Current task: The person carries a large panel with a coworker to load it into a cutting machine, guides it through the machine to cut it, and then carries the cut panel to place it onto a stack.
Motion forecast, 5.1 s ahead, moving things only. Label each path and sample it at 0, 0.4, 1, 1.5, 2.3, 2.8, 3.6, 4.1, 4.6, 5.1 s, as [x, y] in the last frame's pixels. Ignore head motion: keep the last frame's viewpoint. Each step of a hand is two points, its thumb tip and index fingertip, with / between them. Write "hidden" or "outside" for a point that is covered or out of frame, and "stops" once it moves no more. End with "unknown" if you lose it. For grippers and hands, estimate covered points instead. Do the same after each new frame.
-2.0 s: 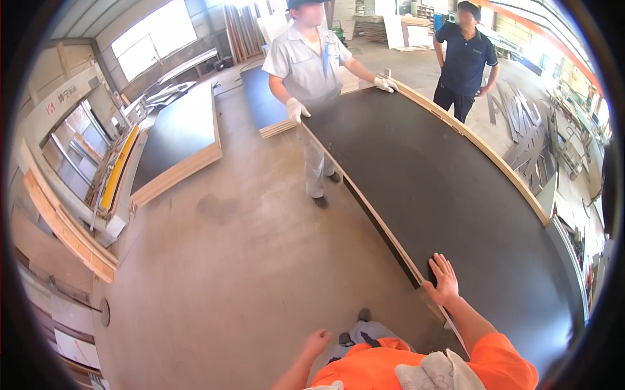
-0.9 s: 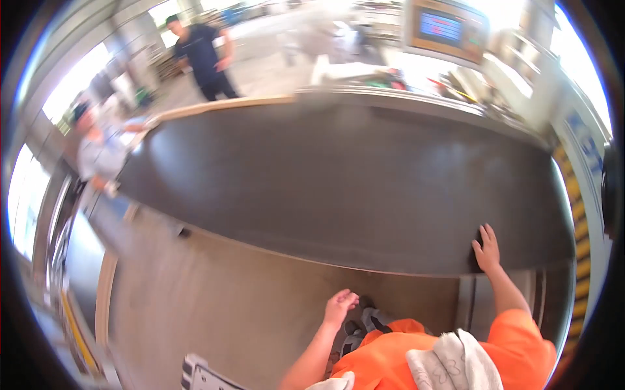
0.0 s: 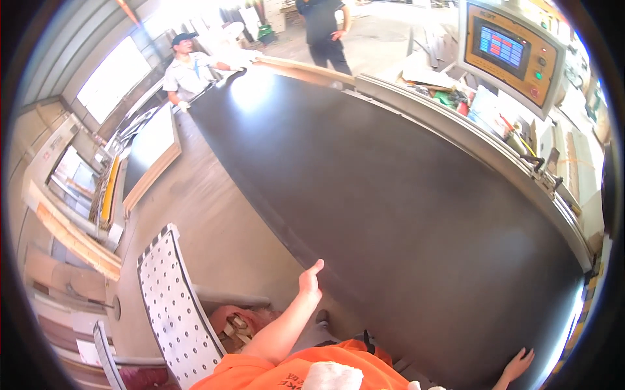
narrow black laminated panel: [361, 185] [330, 178] [302, 158] [264, 136] [208, 117] [174, 130] [174, 118] [181, 107] [192, 102] [205, 105]
left hand: [318, 260]/[323, 262] [274, 227]/[278, 232] [341, 302]/[348, 299] [302, 243]/[310, 244] [224, 189]/[230, 192] [168, 201]/[172, 204] [164, 174]/[168, 182] [167, 147]/[170, 153] [176, 131]/[178, 137] [187, 127]/[189, 131]

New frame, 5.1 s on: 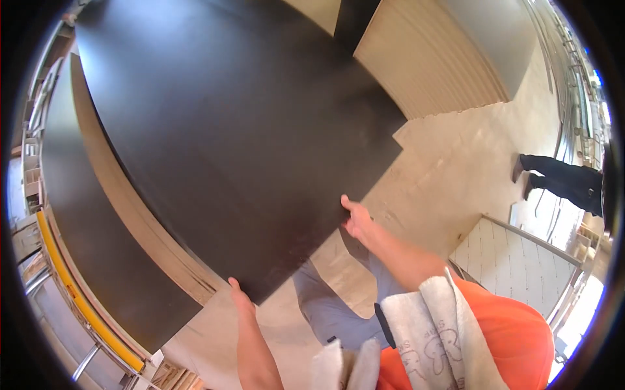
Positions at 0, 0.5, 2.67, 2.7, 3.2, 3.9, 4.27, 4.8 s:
narrow black laminated panel: [220, 107] [254, 98] [202, 92] stops
wide black laminated panel: [88, 224] [88, 224] [88, 224] [88, 224] [88, 224] [109, 259] [135, 273] [151, 306]
left hand: [229, 279]/[239, 275] [242, 249]/[240, 255] [287, 236]/[276, 237] [285, 249]/[273, 248] [262, 379]/[261, 380] [212, 377]/[213, 375] [198, 362]/[201, 361] [165, 358]/[170, 357]
right hand: [340, 197]/[334, 199] [349, 184]/[347, 192] [378, 215]/[381, 220] [375, 223]/[378, 229] [279, 297]/[284, 287] [215, 304]/[221, 290] [219, 339]/[220, 335] [203, 358]/[203, 353]

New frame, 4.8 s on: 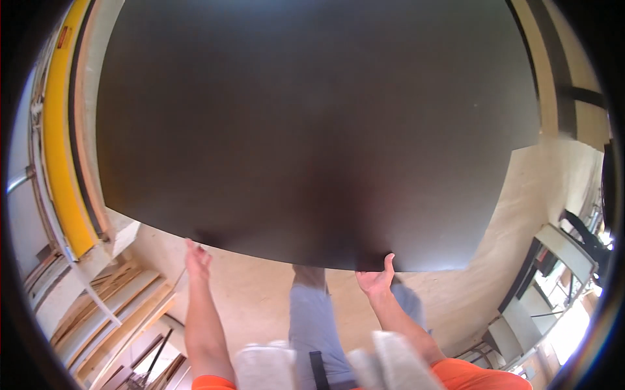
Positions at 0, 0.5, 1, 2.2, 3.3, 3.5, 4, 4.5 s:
wide black laminated panel: [308, 88] outside [573, 175] outside outside outside outside outside
left hand: [187, 242]/[195, 244] [165, 241]/[177, 231] [246, 350]/[260, 344] outside outside outside outside outside
right hand: [396, 254]/[378, 247] [412, 313]/[395, 299] outside/[428, 388] outside outside outside outside outside

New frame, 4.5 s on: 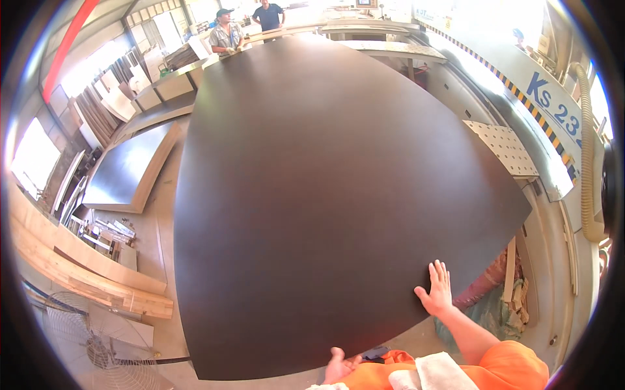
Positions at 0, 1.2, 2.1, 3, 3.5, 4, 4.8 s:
wide black laminated panel: [317, 161] [361, 127] [377, 79] [394, 69] [419, 87] [403, 69] [421, 90]
left hand: [331, 352]/[343, 351] [290, 234]/[273, 232] [249, 169]/[245, 168] [345, 69]/[342, 75] [344, 62]/[341, 70] stops
right hand: [422, 288]/[437, 263] [409, 226]/[426, 210] [374, 136]/[393, 132] [397, 110]/[412, 108] [394, 105]/[410, 106] [409, 106]/[423, 102] [409, 99]/[423, 101]

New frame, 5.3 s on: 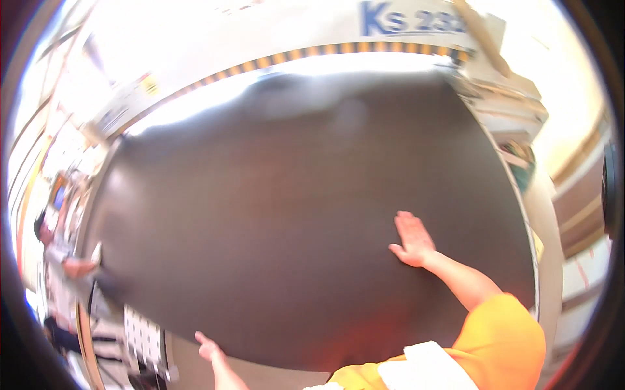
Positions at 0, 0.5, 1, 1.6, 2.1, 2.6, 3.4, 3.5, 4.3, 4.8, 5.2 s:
wide black laminated panel: [293, 205] [209, 229] [224, 208] [168, 262] [126, 290] [131, 287] stops
left hand: [196, 331]/[211, 339] [200, 330]/[216, 342] [201, 328]/[217, 340] [208, 328]/[221, 333] outside [261, 381]/[270, 381] outside [282, 388]/[280, 386] outside/[282, 389] outside/[286, 389] outside

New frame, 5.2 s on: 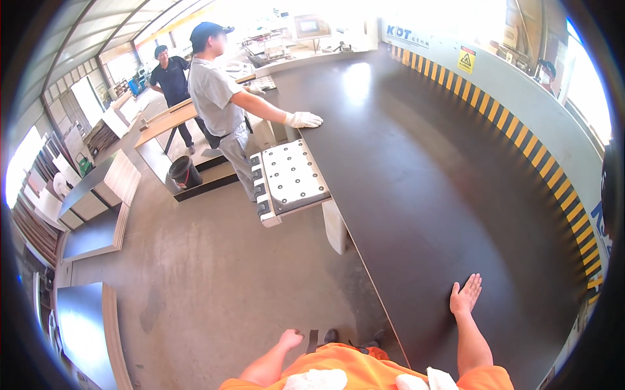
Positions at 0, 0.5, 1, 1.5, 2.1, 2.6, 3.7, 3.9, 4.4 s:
left hand: [303, 337]/[298, 332] [305, 336]/[301, 332] [305, 335]/[300, 331] [305, 335]/[301, 331] [292, 335]/[290, 332] [295, 296]/[293, 293] [353, 180]/[346, 167] [359, 181]/[354, 167] unknown

